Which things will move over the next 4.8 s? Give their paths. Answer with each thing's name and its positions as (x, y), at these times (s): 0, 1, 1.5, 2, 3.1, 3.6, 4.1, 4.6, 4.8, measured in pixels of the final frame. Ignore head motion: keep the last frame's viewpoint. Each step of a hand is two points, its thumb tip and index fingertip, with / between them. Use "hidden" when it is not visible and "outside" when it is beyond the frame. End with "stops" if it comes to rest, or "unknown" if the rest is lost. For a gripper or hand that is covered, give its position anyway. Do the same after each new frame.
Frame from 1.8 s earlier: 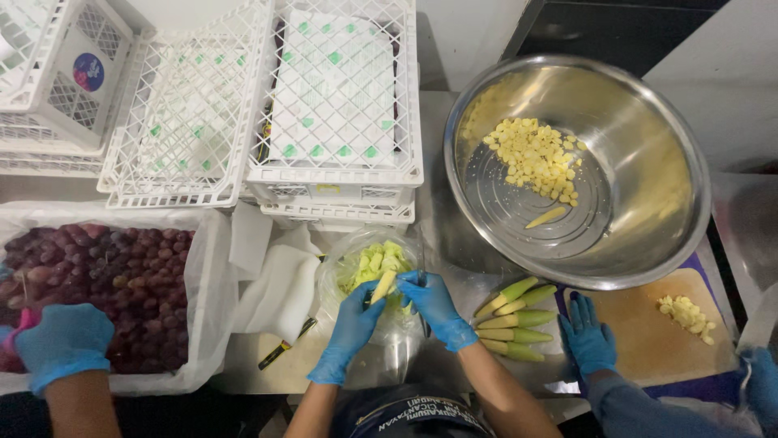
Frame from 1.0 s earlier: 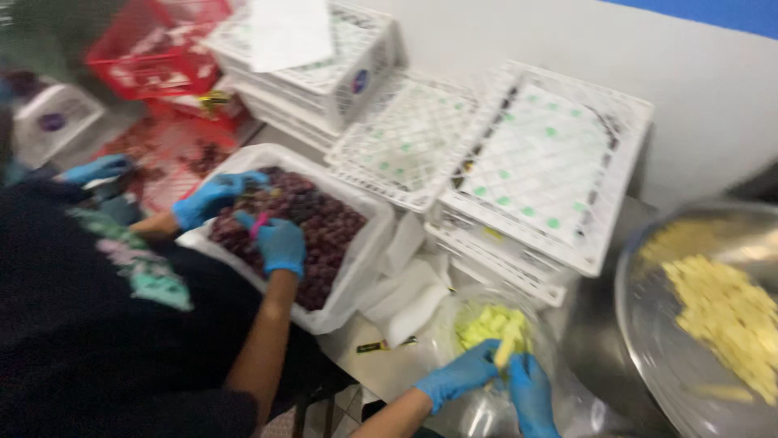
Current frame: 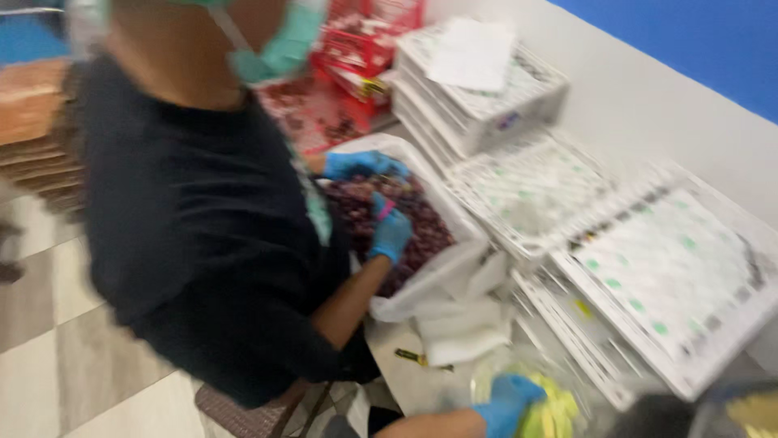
peeled baby corn: hidden outside (560, 436) outside outside outside outside outside outside
left hand: (564, 397)/(555, 367) (559, 421)/(557, 432) outside/(564, 421) (560, 432)/(561, 433) outside outside (529, 435)/(540, 430) (534, 404)/(539, 410) outside/(570, 425)
right hand: (572, 413)/(552, 423) outside outside outside outside outside outside outside outside

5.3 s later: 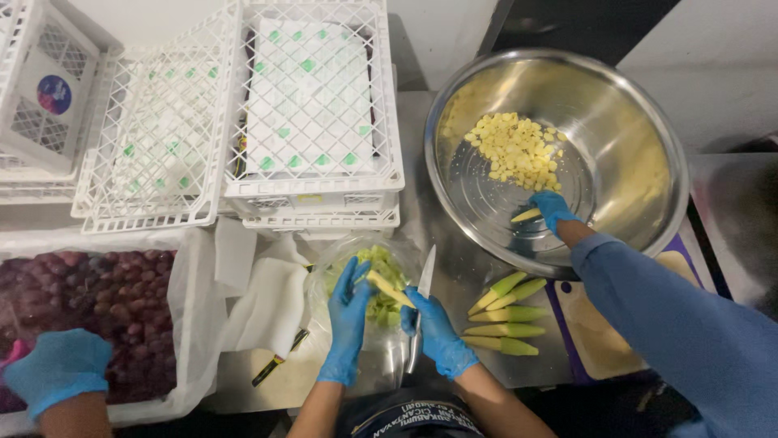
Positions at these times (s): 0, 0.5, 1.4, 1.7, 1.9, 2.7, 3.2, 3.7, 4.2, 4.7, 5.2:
small kitchen knife: (422, 296) (418, 330) (510, 297) (521, 302) (475, 310) (418, 303) (390, 317) (393, 313) (399, 285) (407, 309) (393, 286)
peeled baby corn: (389, 288) (392, 290) (549, 250) (558, 236) (524, 200) stops
baby corn ear: (498, 291) (498, 291) (498, 291) (498, 291) (498, 291) (394, 292) (360, 283) (360, 279) (384, 288) stops
left hand: (366, 278)/(363, 259) (381, 290)/(385, 283) (336, 302)/(345, 299) (337, 305)/(348, 303) (347, 306)/(357, 305) (391, 287)/(399, 279) (352, 270)/(365, 256) (361, 283)/(364, 270) (382, 303)/(385, 290) (377, 298)/(385, 289) (374, 294)/(382, 286)
right hand: (408, 287)/(401, 294) (410, 290)/(401, 302) (544, 261)/(534, 245) (549, 266)/(538, 261) (476, 302)/(480, 295) (411, 328)/(425, 311) (399, 331)/(401, 335) (399, 324)/(403, 327) (404, 293)/(403, 293) (387, 305)/(385, 294) (388, 301)/(384, 286)

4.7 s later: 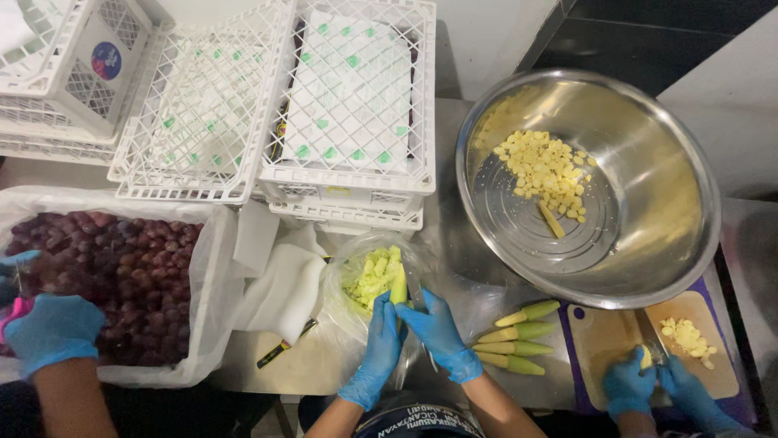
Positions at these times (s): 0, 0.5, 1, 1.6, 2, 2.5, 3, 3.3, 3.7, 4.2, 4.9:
small kitchen knife: (419, 314) (408, 289) (416, 292) (414, 285) (411, 288) (417, 281) (404, 284) (407, 277) (394, 274) (395, 300) (394, 300)
baby corn ear: (399, 287) (396, 292) (393, 292) (395, 292) (392, 299) (389, 288) (384, 298) (374, 309) (357, 284) (382, 291) (387, 291)
left hand: (391, 299)/(400, 291) (389, 295)/(397, 288) (392, 289)/(401, 296) (390, 292)/(390, 288) (386, 280)/(394, 292) (397, 298)/(388, 289) (395, 294)/(400, 298) (377, 298)/(383, 315) (362, 286)/(370, 276) (387, 300)/(385, 287) (392, 293)/(390, 284)
right hand: (400, 307)/(399, 296) (401, 304)/(399, 288) (401, 292)/(396, 291) (397, 295)/(403, 307) (402, 295)/(411, 299) (395, 290)/(397, 277) (398, 298)/(408, 294) (409, 293)/(417, 284) (398, 296)/(397, 268) (402, 309)/(405, 315) (400, 305)/(400, 311)

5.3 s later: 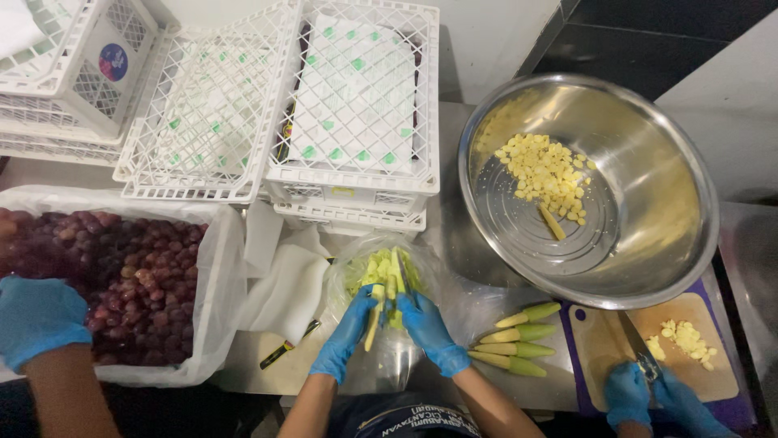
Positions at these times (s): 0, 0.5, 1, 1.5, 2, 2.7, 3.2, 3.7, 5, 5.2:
small kitchen knife: (400, 282) (407, 281) (427, 288) (415, 291) (432, 287) (420, 288) (411, 284) (387, 294) (385, 301) (393, 299)
baby corn ear: (374, 314) (393, 298) (387, 304) (392, 299) (394, 304) (395, 299) (389, 305) (383, 293) (378, 303) (380, 301)
left hand: (385, 292)/(390, 274) (400, 310)/(394, 283) (395, 308)/(396, 294) (392, 299)/(401, 294) (396, 308)/(398, 288) (397, 306)/(396, 288) (392, 301)/(394, 287) (387, 299)/(386, 276) (390, 305)/(389, 288) (390, 299)/(393, 287)
right hand: (395, 295)/(396, 305) (391, 299)/(386, 297) (408, 288)/(409, 301) (394, 307)/(396, 289) (404, 304)/(403, 287) (397, 298)/(400, 285) (403, 292)/(406, 279) (399, 311)/(398, 286) (399, 315)/(393, 290) (398, 309)/(390, 286)

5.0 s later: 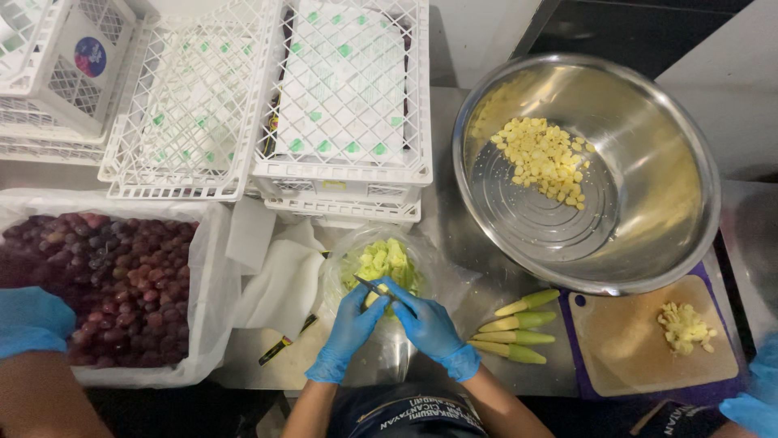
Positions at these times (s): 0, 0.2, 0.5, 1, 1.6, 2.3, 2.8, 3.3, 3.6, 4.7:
small kitchen knife: (382, 293) (390, 291) (398, 287) (419, 265) (413, 291) (415, 291) (439, 272) (435, 267) (418, 280) (501, 291)
baby corn ear: (374, 296) (376, 293) (374, 306) (387, 301) (378, 289) (397, 300) (397, 279) (389, 271) (384, 277) (573, 222)
left hand: (386, 297)/(385, 280) (386, 291)/(390, 279) (378, 285)/(387, 273) (386, 284)/(392, 268) (377, 271)/(372, 262) (379, 299)/(385, 285) (370, 275)/(360, 250) (361, 261)/(380, 265) (375, 266)/(376, 258) (369, 305)/(377, 301)
right hand: (396, 307)/(389, 281) (395, 300)/(386, 278) (393, 297)/(399, 276) (398, 266)/(395, 273) (395, 293)/(388, 295) (399, 300)/(396, 289) (415, 283)/(413, 272) (422, 269)/(414, 287) (409, 283)/(403, 304) (494, 301)/(513, 294)

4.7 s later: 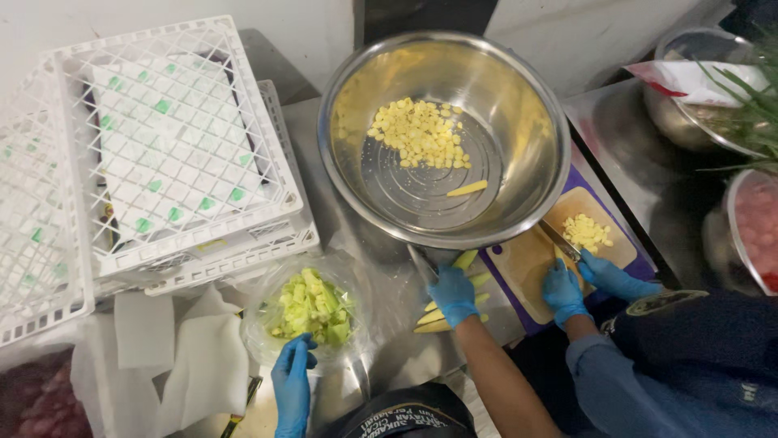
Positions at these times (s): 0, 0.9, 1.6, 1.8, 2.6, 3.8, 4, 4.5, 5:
small kitchen knife: (425, 269) (339, 320) (331, 336) (330, 333) (328, 280) (328, 279) (325, 276) (320, 272) (324, 317)
baby corn ear: (463, 262) (282, 311) (281, 303) (283, 302) (307, 303) (323, 305) (318, 293) (302, 321) (296, 323)
left hand: (303, 340)/(312, 333) (277, 309)/(292, 294) (315, 321)/(270, 294) (314, 316)/(274, 292) (321, 319)/(310, 303) (310, 312)/(316, 310) (313, 307)/(317, 306) (295, 315)/(311, 313) (308, 330)/(300, 309)
right hand: (422, 281)/(437, 267) (352, 336)/(355, 328) (344, 353)/(344, 351) (345, 353)/(344, 351) (323, 307)/(323, 295) (330, 300)/(330, 290) (326, 297)/(334, 288) (320, 292)/(322, 280) (338, 319)/(334, 321)

